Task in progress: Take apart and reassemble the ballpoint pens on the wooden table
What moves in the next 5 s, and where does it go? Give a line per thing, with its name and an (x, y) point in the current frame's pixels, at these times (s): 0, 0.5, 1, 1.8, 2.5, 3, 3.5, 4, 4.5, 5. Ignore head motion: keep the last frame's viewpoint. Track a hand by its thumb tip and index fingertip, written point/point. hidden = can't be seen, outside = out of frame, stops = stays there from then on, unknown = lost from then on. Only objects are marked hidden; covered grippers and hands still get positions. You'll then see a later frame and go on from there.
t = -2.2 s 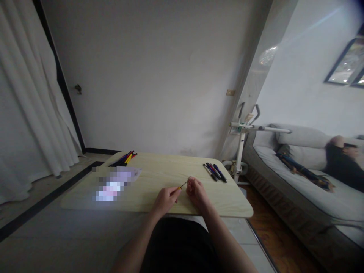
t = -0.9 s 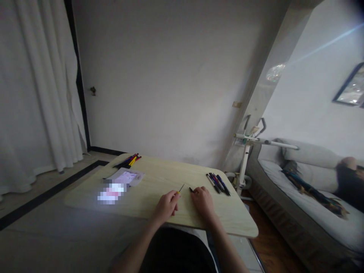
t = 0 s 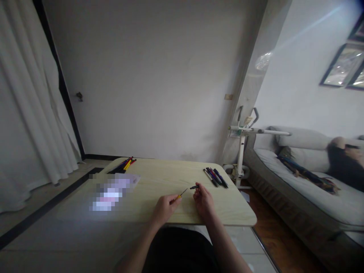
black pen grip section: (194, 187) (193, 188) (191, 190) (184, 192) stops
right hand: (200, 185)/(197, 184) (200, 185)/(196, 185) (197, 186)/(193, 186) (188, 190)/(183, 189) (187, 190)/(186, 193) (187, 189)/(185, 195) (188, 190)/(185, 187) (188, 190)/(187, 196) (188, 191)/(184, 190) (188, 190)/(185, 188)

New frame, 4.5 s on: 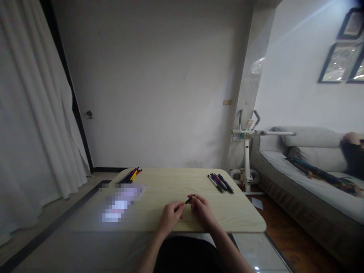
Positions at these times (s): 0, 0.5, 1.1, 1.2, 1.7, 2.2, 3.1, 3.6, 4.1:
yellow ballpoint pen: (184, 204) (183, 205) (184, 205) (184, 205) (181, 205) (175, 198) stops
left hand: (185, 205)/(187, 206) (185, 205)/(187, 207) (186, 206)/(187, 207) (186, 206)/(187, 207) (179, 203)/(179, 200) (171, 198)/(169, 195) (170, 197)/(173, 203) stops
right hand: (193, 198)/(189, 197) (193, 197)/(190, 195) (192, 198)/(191, 199) (193, 198)/(190, 196) (192, 198)/(190, 201) (190, 202)/(188, 199) (190, 201)/(188, 208) (190, 202)/(188, 207) (188, 205)/(187, 201)

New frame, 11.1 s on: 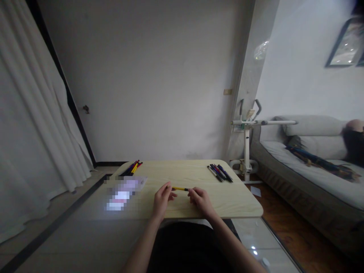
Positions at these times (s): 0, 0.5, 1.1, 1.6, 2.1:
yellow ballpoint pen: (177, 189) (175, 188) (177, 190) (179, 177) (180, 158)
black pen grip section: (188, 190) (186, 189) (188, 192) (190, 178) hidden
left hand: (171, 188)/(170, 183) (169, 187)/(165, 182) (171, 187)/(169, 185) (168, 187)/(167, 187) (173, 190)/(172, 197)
right hand: (190, 190)/(188, 197) (188, 192)/(186, 191) (190, 195)/(187, 192) (191, 179)/(189, 179) (188, 160)/(188, 159)

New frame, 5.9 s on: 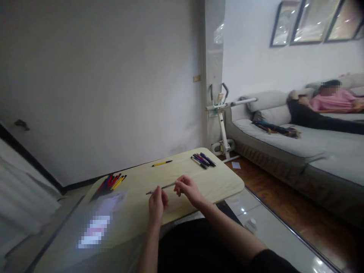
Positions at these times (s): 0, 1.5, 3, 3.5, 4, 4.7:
light gray ballpoint pen: (163, 188) (162, 195) (160, 197) stops
left hand: (162, 188)/(167, 195) (164, 193)/(166, 205) (161, 192)/(163, 208) stops
right hand: (178, 182)/(179, 184) (176, 190)/(182, 204) (174, 192)/(180, 206) (173, 196)/(177, 206) (170, 200)/(174, 203) (174, 192)/(178, 204)

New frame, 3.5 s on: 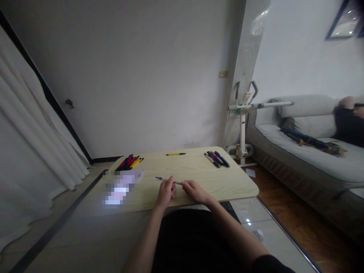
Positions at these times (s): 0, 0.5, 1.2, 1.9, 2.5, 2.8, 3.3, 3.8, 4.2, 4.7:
left hand: (174, 178)/(172, 194) (172, 177)/(171, 191) (171, 178)/(172, 192) (171, 177)/(174, 193) (175, 179)/(177, 190) (176, 179)/(178, 187) (176, 179)/(176, 187) stops

